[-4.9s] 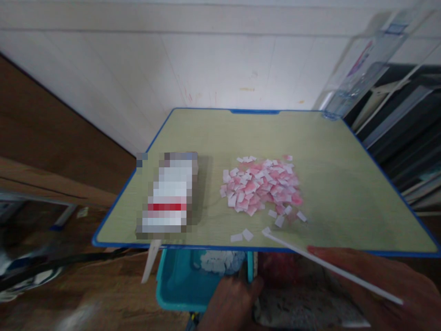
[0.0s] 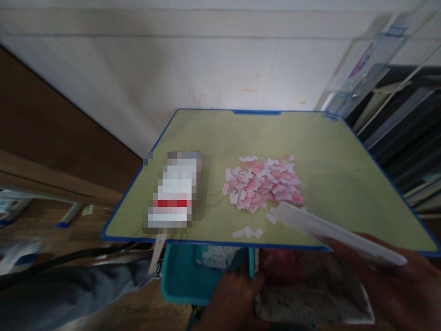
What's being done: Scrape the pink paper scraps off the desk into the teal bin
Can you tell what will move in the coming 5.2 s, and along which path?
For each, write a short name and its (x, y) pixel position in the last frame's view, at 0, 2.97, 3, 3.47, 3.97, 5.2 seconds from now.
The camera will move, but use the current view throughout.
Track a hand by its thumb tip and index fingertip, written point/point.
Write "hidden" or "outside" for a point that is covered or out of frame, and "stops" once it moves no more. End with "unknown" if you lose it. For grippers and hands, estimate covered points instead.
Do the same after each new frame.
white plastic scraper card: hidden (317, 238) (315, 237) (277, 247) (297, 250) (306, 245)
left hand: (268, 330)/(262, 284) outside/(263, 286) outside/(264, 285) (272, 328)/(264, 285) (272, 325)/(265, 279) (265, 321)/(260, 288)

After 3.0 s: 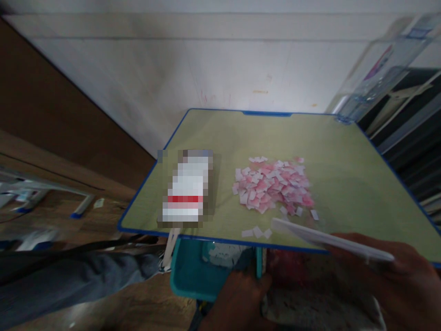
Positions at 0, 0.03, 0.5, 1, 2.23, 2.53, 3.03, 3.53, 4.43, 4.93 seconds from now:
white plastic scraper card: (329, 241) (327, 240) (288, 247) (307, 252) (317, 248) (320, 246) (270, 249) (283, 261) (330, 233) (277, 259)
left hand: outside/(269, 286) outside/(270, 286) (277, 329)/(269, 286) (277, 327)/(271, 280) (270, 322)/(266, 289) (270, 320)/(267, 285) (266, 308)/(268, 285) (267, 316)/(268, 287) (269, 323)/(266, 286) (271, 320)/(269, 284)
right hand: (335, 253)/(322, 252) (332, 254)/(319, 251) (294, 257)/(277, 252) (312, 267)/(304, 263) unknown

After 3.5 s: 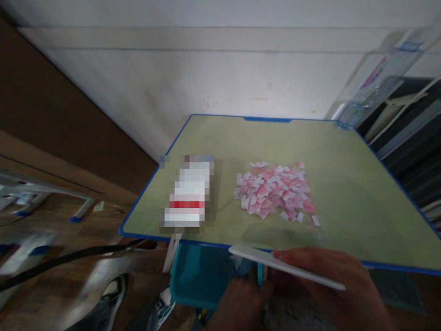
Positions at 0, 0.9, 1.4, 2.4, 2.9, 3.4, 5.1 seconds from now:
white plastic scraper card: (285, 268) (332, 239) (278, 266) (373, 225) (381, 234) (383, 244) (355, 240)
left hand: (269, 326)/(270, 295) outside/(268, 294) (273, 330)/(271, 292) (268, 321)/(264, 295) (269, 326)/(266, 294) (272, 330)/(265, 294) (257, 297)/(264, 287)
right hand: (298, 272)/(278, 263) (333, 247)/(322, 243) (291, 266)/(274, 265) (382, 236)/(381, 236) (392, 246)/(388, 243) (393, 252)/(383, 251) (352, 247)/(338, 239)

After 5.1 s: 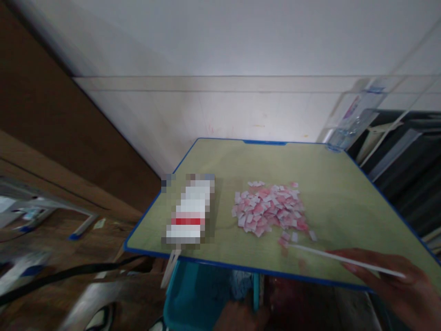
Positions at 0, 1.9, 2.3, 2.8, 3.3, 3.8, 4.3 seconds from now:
white plastic scraper card: (347, 260) (345, 251) (331, 252) (357, 253) (348, 256) (322, 252) (336, 276)
right hand: (345, 267)/(331, 259) (340, 260)/(331, 253) (333, 261)/(325, 256) (364, 265)/(360, 261) (352, 266)/(348, 264) (324, 256)/(318, 256) (345, 283)/(332, 280)

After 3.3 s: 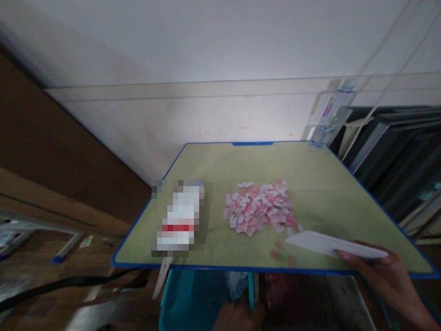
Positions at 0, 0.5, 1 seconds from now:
white plastic scraper card: (333, 246) (309, 244) (324, 265)
right hand: (338, 254)/(335, 252) (311, 248)/(306, 248) (332, 270)/(320, 269)

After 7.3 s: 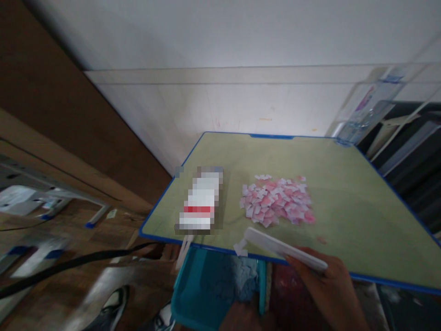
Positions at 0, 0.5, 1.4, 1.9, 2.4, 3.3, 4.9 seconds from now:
white plastic scraper card: (284, 249) (364, 250) (377, 256) (363, 242) (350, 230) (363, 262) (363, 228)
right hand: (291, 255)/(280, 259) (370, 262)/(366, 256) (383, 266)/(389, 258) unknown

